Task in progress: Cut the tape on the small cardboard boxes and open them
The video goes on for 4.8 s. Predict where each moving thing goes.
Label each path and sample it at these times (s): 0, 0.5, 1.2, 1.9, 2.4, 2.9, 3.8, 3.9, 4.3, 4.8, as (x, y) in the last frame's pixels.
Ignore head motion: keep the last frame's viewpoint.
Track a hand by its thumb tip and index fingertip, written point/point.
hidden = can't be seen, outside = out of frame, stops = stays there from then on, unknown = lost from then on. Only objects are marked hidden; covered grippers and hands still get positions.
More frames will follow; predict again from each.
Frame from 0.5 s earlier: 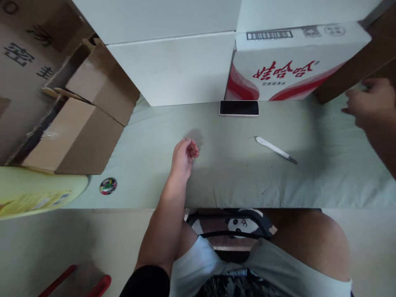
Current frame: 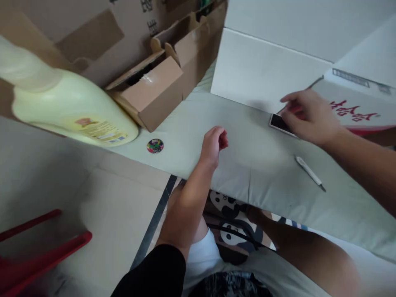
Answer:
open brown cardboard box: (148, 91) (152, 91) (158, 96) (164, 94) (164, 107) (92, 28) (279, 102) stops
small cardboard box with torn taped seam: hidden hidden hidden hidden hidden hidden (211, 36) (240, 69) (323, 162) (350, 181)
left hand: (223, 129)/(224, 135) (203, 128)/(201, 136) (216, 131)/(215, 137) (221, 131)/(219, 137) (227, 135)/(226, 141) (241, 145)/(240, 150) (243, 144)/(242, 149) (236, 141)/(236, 146) (239, 130)/(238, 138) (317, 159)/(299, 143)
right hand: (282, 116)/(277, 107) (181, 71)/(167, 61) (187, 84)/(183, 75) (199, 88)/(201, 80) (206, 77)/(202, 68) (194, 3)/(225, 26) (307, 20)/(287, 30) unknown

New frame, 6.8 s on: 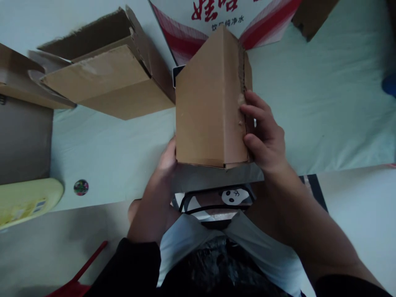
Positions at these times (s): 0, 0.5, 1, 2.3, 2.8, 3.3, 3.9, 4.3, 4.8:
small cardboard box with torn taped seam: (212, 103) (213, 119) (197, 124) (209, 133) (210, 133) (208, 135) (206, 135) stops
white utility knife: (250, 117) (250, 117) (250, 117) hidden (267, 133) (272, 153) (277, 173) (275, 176) (272, 178)
left hand: (183, 134)/(187, 136) (189, 140)/(189, 144) (180, 161)/(176, 132) (203, 176)/(207, 143) (206, 175)/(212, 143) (200, 177)/(207, 146) (203, 176)/(209, 144) stops
right hand: (241, 138)/(232, 111) (249, 137)/(232, 129) (225, 152)/(210, 136) unknown

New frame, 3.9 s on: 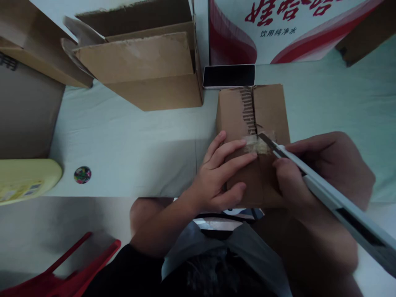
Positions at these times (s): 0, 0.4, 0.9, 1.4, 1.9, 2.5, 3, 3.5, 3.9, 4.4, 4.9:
white utility knife: (328, 198) (321, 201) (315, 202) (323, 202) (323, 206) (322, 201) (320, 209) (322, 205) stops
left hand: (240, 187)/(261, 155) (241, 187)/(259, 158) (241, 187)/(262, 156) (240, 186)/(262, 157) (239, 183)/(257, 160) stops
right hand: (277, 161)/(283, 155) (271, 160)/(275, 155) (264, 159)/(269, 155) (271, 163)/(276, 162) (269, 163)/(273, 162) (276, 169)/(279, 170) (272, 165)/(274, 165) (271, 166)/(275, 165) (271, 168)/(277, 169) (274, 169)/(281, 172) (277, 169)/(281, 172)

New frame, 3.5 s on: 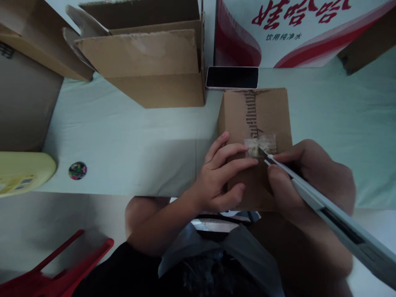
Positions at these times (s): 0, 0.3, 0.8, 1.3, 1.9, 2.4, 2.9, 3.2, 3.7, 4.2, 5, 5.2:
small cardboard box with torn taped seam: (255, 147) (255, 147) (253, 146) (253, 146) (252, 146) (253, 146) (253, 145) (253, 146) (253, 146) (256, 147) (223, 136) (223, 136)
white utility knife: (325, 210) (325, 209) (324, 208) (324, 208) (324, 207) (324, 207) (323, 207) (323, 207) (325, 211) (293, 166) (274, 138) (274, 138)
left hand: (242, 186)/(258, 165) (242, 187)/(260, 164) (239, 185)/(257, 162) (239, 184)/(258, 161) (239, 184)/(258, 162) (241, 186)/(259, 162) (240, 186)/(262, 161) (242, 185)/(259, 161) (242, 186)/(251, 164) (233, 181)/(251, 159) (201, 161)/(188, 144) (185, 142)/(174, 126)
right hand: (273, 169)/(277, 168) (274, 171)/(279, 173) (277, 172)/(283, 176) (279, 173)/(284, 176) (277, 175)/(281, 177) (276, 175)/(282, 176) (278, 175)/(283, 177) (277, 174)/(281, 175) (280, 179)/(289, 186) unknown

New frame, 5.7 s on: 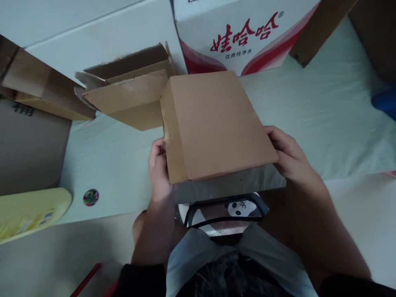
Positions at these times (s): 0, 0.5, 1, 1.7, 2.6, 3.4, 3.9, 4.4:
small cardboard box with torn taped seam: (215, 128) (210, 118) (213, 116) (218, 118) (216, 121) (214, 123) (213, 123) (216, 120)
left hand: (167, 148)/(165, 147) (161, 149)/(156, 149) (170, 151)/(164, 152) (171, 153)/(164, 148) (174, 156)/(167, 149) (175, 156)/(168, 150) (175, 155)/(167, 149) (183, 157)/(172, 150)
right hand: (259, 151)/(251, 139) (272, 150)/(253, 126) (260, 155)/(259, 121) (262, 149)/(274, 119) (253, 140)/(268, 118) (254, 137)/(270, 117) (254, 137)/(269, 117) (260, 133)/(281, 114)

